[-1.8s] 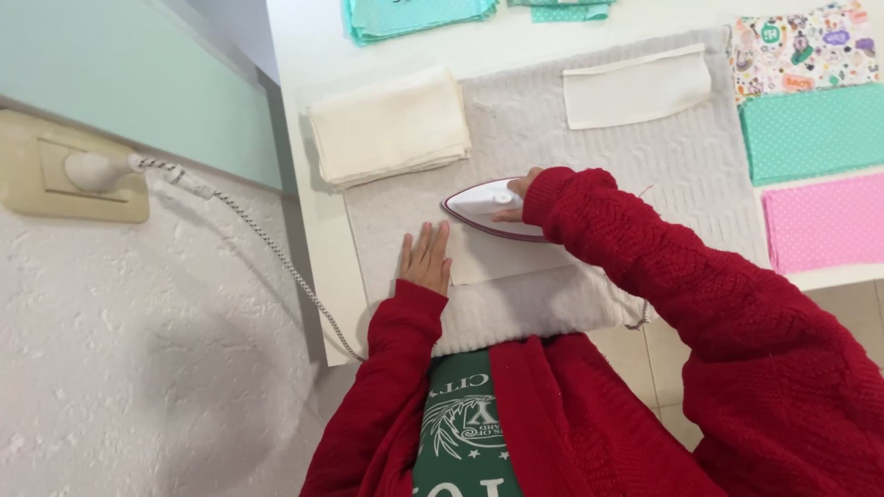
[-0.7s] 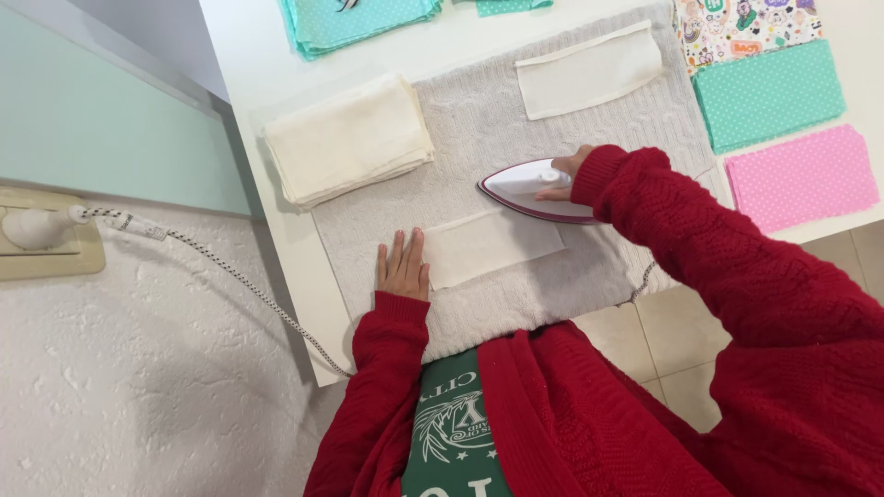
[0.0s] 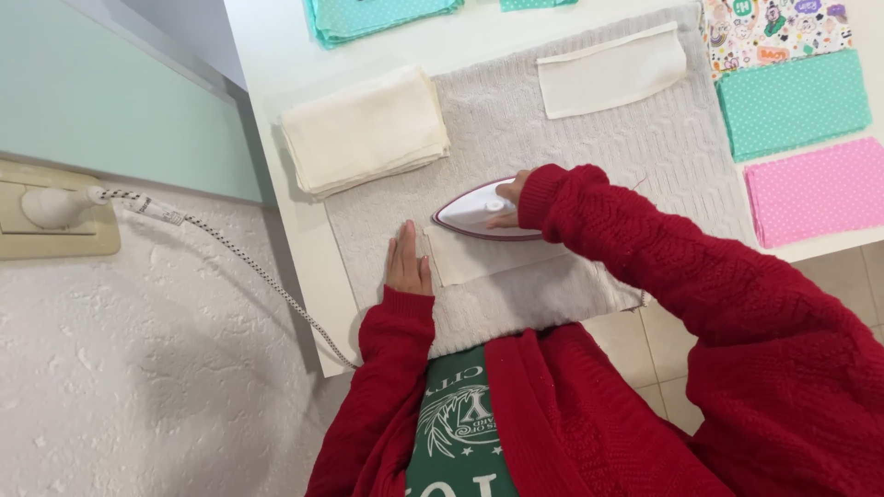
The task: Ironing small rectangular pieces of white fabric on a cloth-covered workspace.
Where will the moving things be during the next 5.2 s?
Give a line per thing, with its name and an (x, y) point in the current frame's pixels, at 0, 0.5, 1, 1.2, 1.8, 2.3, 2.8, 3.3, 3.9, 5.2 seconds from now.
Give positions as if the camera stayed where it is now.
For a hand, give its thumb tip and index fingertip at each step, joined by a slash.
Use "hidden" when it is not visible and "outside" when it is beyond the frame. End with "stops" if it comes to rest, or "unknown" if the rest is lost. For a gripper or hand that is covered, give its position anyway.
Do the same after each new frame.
white and purple iron: (512, 208) (511, 209) (548, 195) (565, 190) (580, 189) (568, 192) (518, 204) (493, 216) (488, 218) (583, 201)
left hand: (426, 256)/(414, 227) (426, 256)/(421, 229) (427, 255)/(422, 229) (427, 255)/(422, 230) (428, 254)/(423, 229) (427, 253)/(422, 229) (422, 253)/(414, 228) (403, 251)/(394, 225) (403, 252)/(399, 228) (427, 239)/(426, 221)
right hand: (488, 222)/(510, 202) (488, 224)/(509, 203) (521, 199)/(547, 177) (538, 193)/(565, 173) (556, 192)/(581, 168) (544, 199)/(568, 178) (494, 220)/(516, 197) (470, 234)/(492, 213) (467, 230)/(488, 212) (558, 203)/(585, 186)

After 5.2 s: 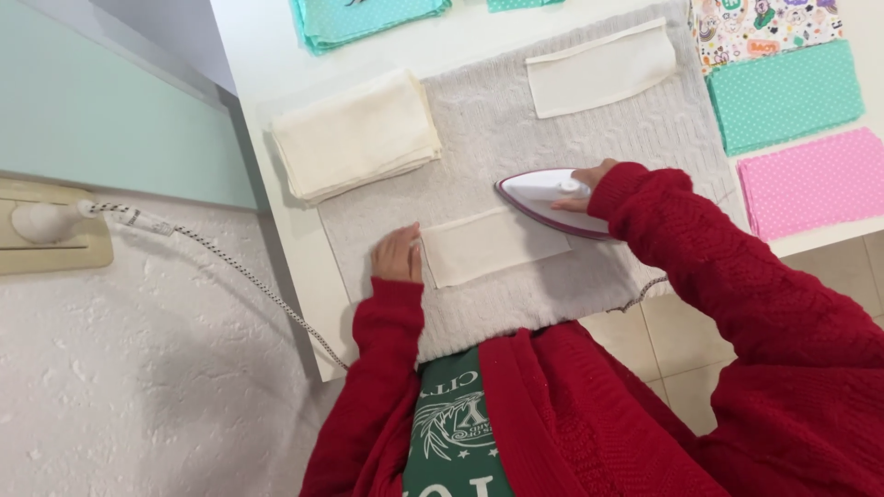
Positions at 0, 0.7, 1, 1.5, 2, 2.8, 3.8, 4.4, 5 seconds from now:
white and purple iron: (576, 202) (643, 185) stops
white rectangular fabric piece: (495, 244) (508, 233) (503, 240) (550, 94) (607, 38) (599, 17) (610, 50) stops
left hand: (420, 244)/(419, 226) (439, 231)/(427, 231) (447, 235)/(440, 230) (475, 106)/(463, 85) (534, 47)/(526, 25) (546, 60)/(518, 18) (414, 117)/(410, 96) (415, 129)/(409, 127) (433, 134)/(423, 127)
right hand: (549, 205)/(576, 187) (575, 180)/(594, 149) (502, 230)/(481, 203) (598, 94)/(600, 77) (647, 39)/(657, 30) (636, 33)/(650, 17) (732, 66)/(746, 35) (597, 148)/(596, 133) (592, 185)/(589, 178)

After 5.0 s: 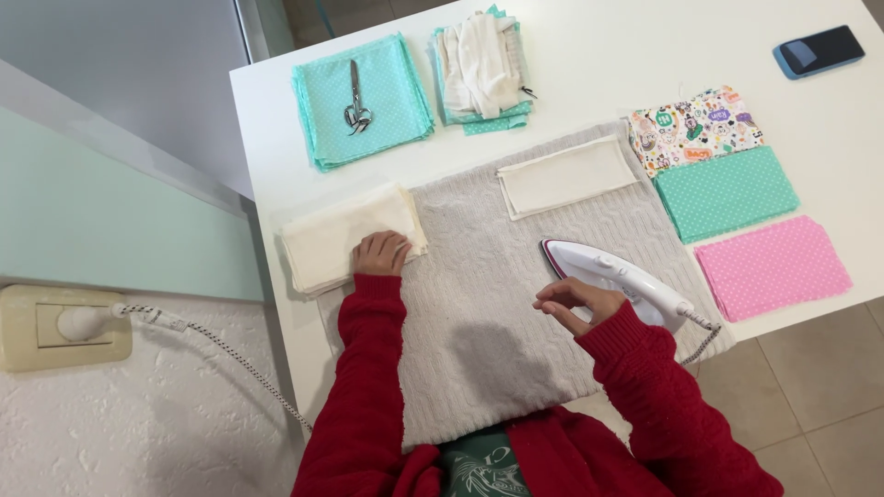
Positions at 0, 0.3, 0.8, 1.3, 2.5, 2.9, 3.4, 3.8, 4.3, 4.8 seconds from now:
white and purple iron: (616, 283) (616, 283) (616, 283) (616, 283) (616, 283) (616, 283) (581, 315) (526, 313) (491, 329) (445, 336)
white rectangular fabric piece: (349, 236) (354, 236) (352, 257) (462, 329) (455, 308) (437, 316) stops
left hand: (413, 243)/(404, 237) (400, 243)/(397, 239) (402, 266)/(401, 261) (424, 338)/(422, 332) (413, 340)/(394, 319) (407, 322)/(396, 303) (400, 313)/(389, 301) (404, 312)/(390, 297) (399, 313)/(388, 296) (355, 320)/(353, 311)
right hand: (543, 300)/(540, 293) (540, 302)/(537, 298) (437, 296)/(432, 253) (496, 316)/(501, 304) (524, 319)/(535, 288) (616, 280)/(632, 250) (566, 314)/(587, 309) (508, 310)/(536, 306) (467, 320)/(495, 314) (424, 337)/(451, 332)

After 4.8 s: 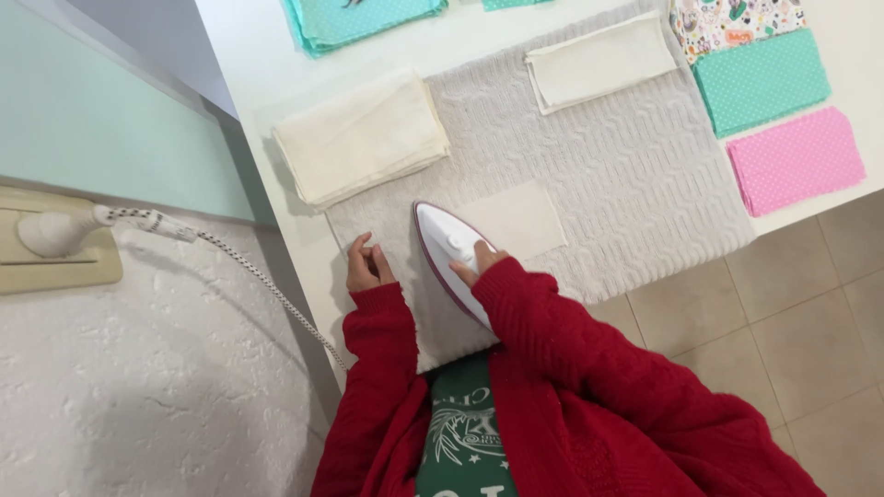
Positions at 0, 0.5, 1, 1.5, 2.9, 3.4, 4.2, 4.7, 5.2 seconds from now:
white and purple iron: (461, 264) (453, 263) (551, 237) (544, 217) (470, 281) (519, 263) (678, 183) stops
white rectangular fabric piece: (501, 229) (501, 229) (501, 229) (501, 229) (501, 229) (501, 229) (524, 211) (531, 208) (533, 204)
left hand: (375, 247)/(371, 237) (374, 250)/(374, 241) (466, 247)/(459, 217) (502, 232)/(493, 199) (387, 285)/(384, 256) (416, 282)/(398, 251) (435, 236)/(427, 230) (445, 227)/(441, 218) (447, 223)/(440, 217)
right hand: (446, 263)/(471, 259) (440, 264)/(465, 258) (537, 226)/(562, 229) (532, 209)/(558, 213) (456, 283)/(482, 277) (502, 254)/(533, 254) (608, 186)/(618, 153) (546, 195)/(547, 183) (553, 186)/(554, 178)

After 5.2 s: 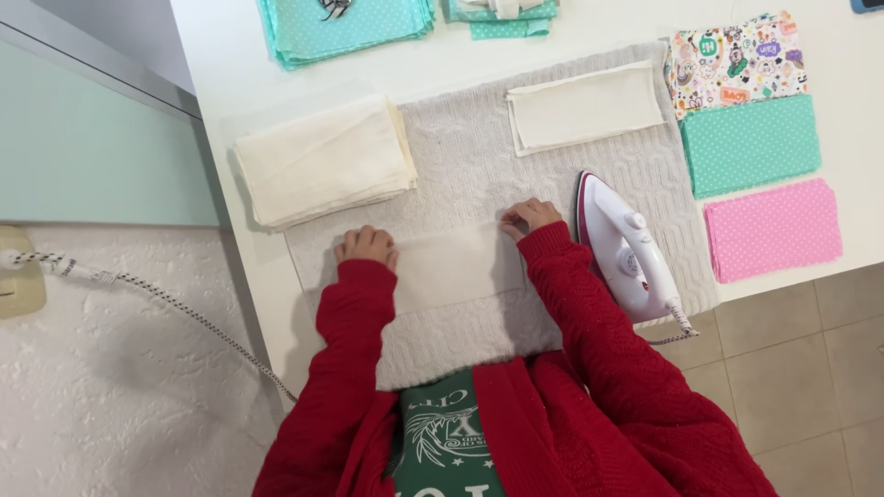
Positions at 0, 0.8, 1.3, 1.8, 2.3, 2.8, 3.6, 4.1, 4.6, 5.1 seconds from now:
white and purple iron: (624, 248) (624, 248) (624, 248) (609, 245) (577, 260) (568, 243) (543, 225) (522, 224) (500, 224) (478, 225)
white rectangular fabric piece: (453, 266) (468, 268) (471, 267) (461, 270) stops
left hand: (395, 251)/(389, 244) (489, 219)/(489, 226) (496, 220)/(491, 227) (498, 221)/(492, 226) (495, 221)/(495, 225) (477, 225)/(475, 229) (442, 229)/(440, 237) (412, 233)/(412, 239) (385, 244)/(387, 243) (379, 245)/(380, 248)
right hand: (506, 224)/(508, 217) (504, 223)/(502, 224) (571, 221)/(569, 223) (600, 236)/(624, 235) (569, 264)/(591, 251) (562, 250)/(581, 235) (535, 239)/(551, 221) (515, 239)/(529, 220) (495, 242)/(509, 221) (471, 245)/(484, 222)

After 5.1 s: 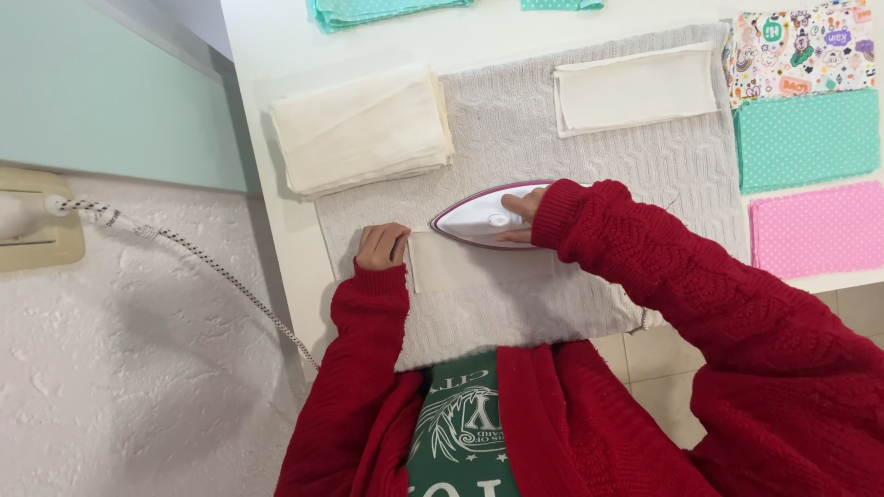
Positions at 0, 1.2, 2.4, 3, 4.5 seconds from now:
white and purple iron: (511, 215) (455, 224) (484, 225) (539, 224) (505, 225)
left hand: (407, 229)/(408, 232) (354, 248)/(366, 240) (387, 260)/(402, 235) stops
right hand: (503, 236)/(517, 213) (443, 237)/(459, 214) (469, 237)/(489, 214) (525, 229)/(549, 211) (491, 237)/(513, 216)

